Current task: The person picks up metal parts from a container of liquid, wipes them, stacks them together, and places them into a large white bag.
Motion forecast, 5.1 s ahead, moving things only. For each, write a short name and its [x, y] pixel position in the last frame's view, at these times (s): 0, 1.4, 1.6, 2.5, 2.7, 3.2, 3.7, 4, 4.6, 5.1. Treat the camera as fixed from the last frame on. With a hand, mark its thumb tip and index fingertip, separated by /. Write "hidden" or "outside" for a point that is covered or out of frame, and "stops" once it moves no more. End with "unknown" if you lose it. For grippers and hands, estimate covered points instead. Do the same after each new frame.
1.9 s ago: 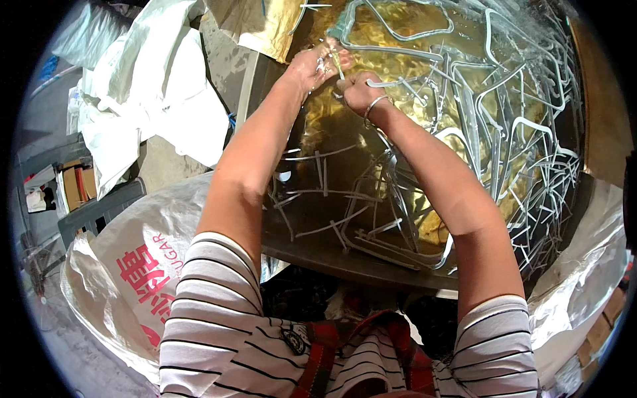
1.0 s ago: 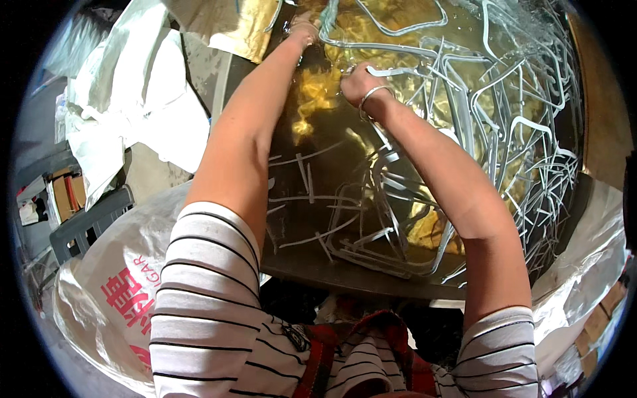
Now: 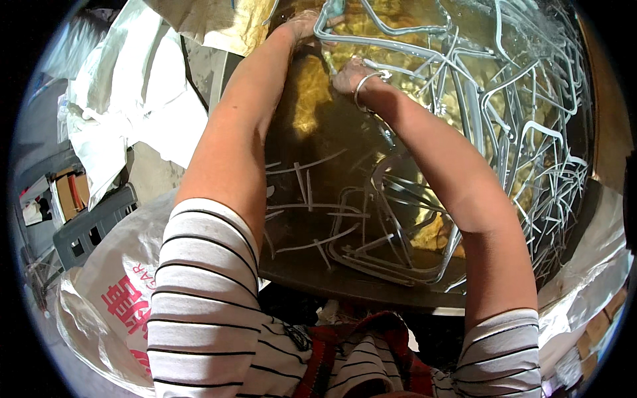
left hand: [344, 23]/[335, 28] [337, 17]/[336, 27] [344, 16]/[344, 26] [326, 30]/[324, 19] [328, 29]/[326, 18] [327, 33]/[324, 21] [334, 29]/[338, 16] [333, 22]/[336, 17] [332, 16]/[336, 12] [334, 14]/[332, 11]
right hand: [341, 85]/[343, 82] [313, 63]/[312, 71] [319, 63]/[320, 72] [312, 84]/[323, 84] [314, 85]/[324, 89] [311, 59]/[321, 57] [331, 41]/[332, 52] [334, 35]/[326, 43] [334, 30]/[330, 38] [335, 56]/[339, 63]

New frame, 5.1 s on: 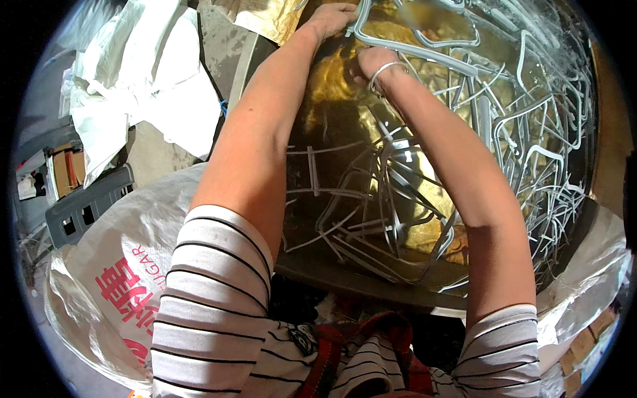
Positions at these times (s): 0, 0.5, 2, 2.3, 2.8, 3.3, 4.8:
long bamboo stick: hidden hidden [542, 345] outside hidden hidden hidden
left hand: [363, 16]/[360, 13] [350, 8]/[347, 11] [421, 199]/[411, 167] [413, 144]/[408, 151] [387, 123]/[386, 119] [391, 138]/[390, 142] [421, 163]/[417, 175]
right hand: [358, 57]/[361, 64] [419, 135]/[423, 134] [523, 372]/[529, 363] unknown

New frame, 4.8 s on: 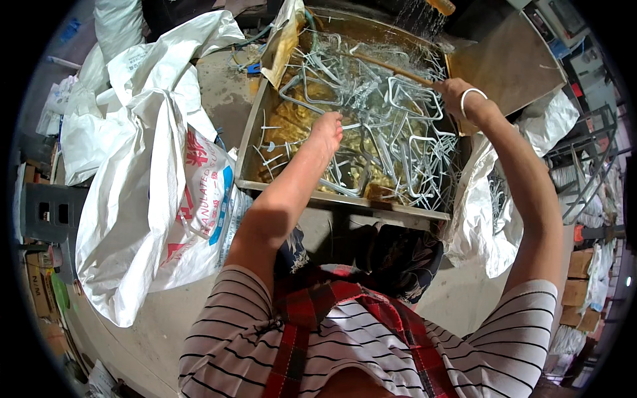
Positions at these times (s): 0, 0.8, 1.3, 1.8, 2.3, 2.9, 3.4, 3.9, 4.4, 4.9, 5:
long bamboo stick: [410, 76] [499, 149] [452, 113] [504, 172] [474, 132] [503, 175] [431, 111] [474, 173] [496, 150] [484, 184] [501, 188]
left hand: [341, 113]/[340, 118] [340, 114]/[340, 119] [334, 108]/[334, 112] [330, 110]/[331, 114] [326, 109]/[327, 113] [333, 113]/[334, 116] [338, 114]/[339, 117] stops
right hand: [456, 99]/[440, 89] [556, 209]/[551, 194] [482, 141]/[478, 138] [549, 218]/[544, 203] [499, 163]/[497, 161] [542, 234]/[540, 221] [470, 145]/[463, 137] [522, 227]/[517, 211] [521, 190]/[518, 185] [523, 239]/[522, 224] [536, 248]/[538, 230]

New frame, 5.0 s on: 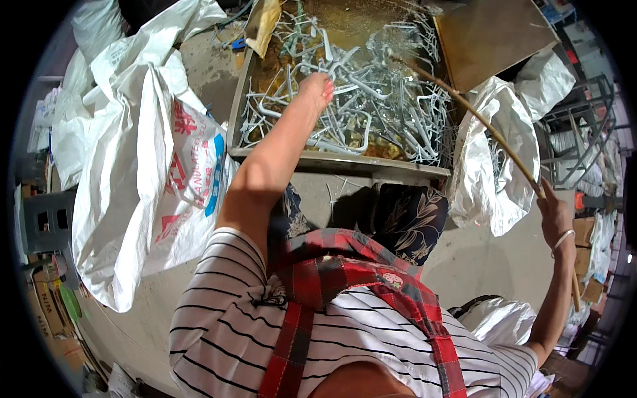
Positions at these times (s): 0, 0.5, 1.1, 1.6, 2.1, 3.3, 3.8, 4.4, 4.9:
long bamboo stick: [498, 136] [419, 81] [481, 137] [483, 103] [500, 131] [482, 145] [553, 252] [486, 228] [486, 228]
left hand: [325, 74]/[326, 78] [326, 75]/[328, 79] [327, 77]/[329, 80] [316, 76]/[318, 80] [316, 75]/[318, 79] [311, 75]/[313, 78] [306, 72]/[308, 75] [302, 74]/[304, 79] [313, 80]/[318, 83]
right hand: [540, 197]/[540, 179] [470, 119]/[469, 115] [539, 209]/[538, 197] [515, 148]/[513, 147] [538, 181]/[539, 176] [525, 198]/[525, 195] [547, 343]/[544, 341] [496, 216]/[504, 210] [420, 130]/[425, 116]

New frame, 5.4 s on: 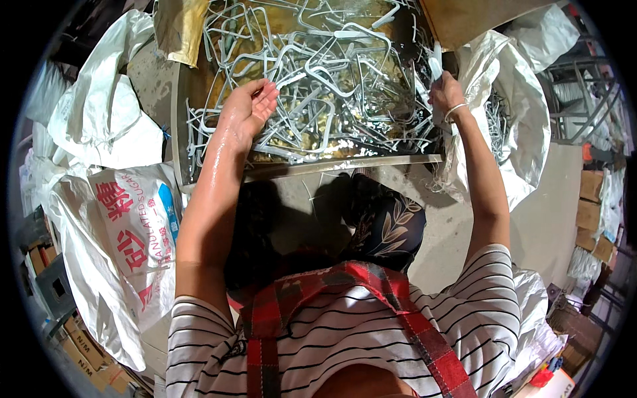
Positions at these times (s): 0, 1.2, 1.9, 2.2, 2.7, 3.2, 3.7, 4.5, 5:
bunch of gray U-shaped handles: [436, 72] [274, 99] [297, 101] [277, 98] [251, 96] [254, 94] [267, 96] [191, 74] [304, 89]
left hand: [259, 83]/[265, 84] [276, 63]/[273, 64] [318, 69]/[315, 72] [282, 71]/[283, 72] [251, 60]/[252, 65] [255, 61]/[253, 66] [266, 64]/[269, 67] [220, 39]/[223, 39] [319, 88]/[314, 80]
right hand: [431, 83]/[436, 83] [425, 77]/[429, 77] [392, 66]/[402, 59] [320, 76]/[326, 65] [358, 61]/[362, 63] [299, 51]/[303, 49] [277, 132]/[280, 76] [434, 52]/[428, 45] [335, 52]/[317, 38]

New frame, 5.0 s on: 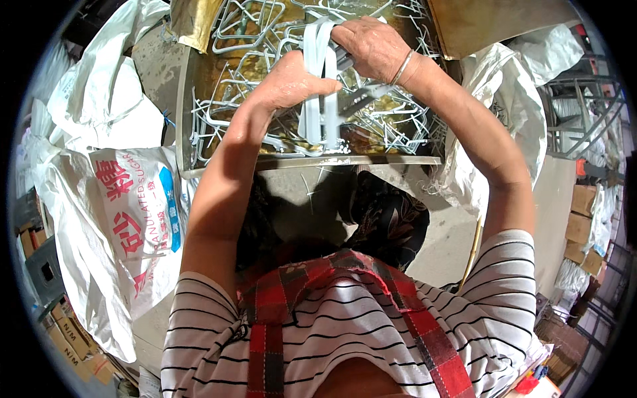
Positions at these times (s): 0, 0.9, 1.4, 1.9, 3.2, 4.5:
bunch of gray U-shaped handles: [321, 82] [274, 66] [305, 83] [315, 70] [280, 64] [354, 52]
left hand: [337, 82]/[331, 75] [274, 34]/[272, 34] [333, 61]/[328, 68] [290, 43]/[291, 45] [260, 39]/[268, 39] [356, 108]/[344, 80]
right hand: [354, 50]/[340, 34] [433, 81]/[438, 78] [338, 109]/[338, 83] [361, 136]/[364, 118] [338, 58]/[358, 24] [414, 37]/[378, 48]

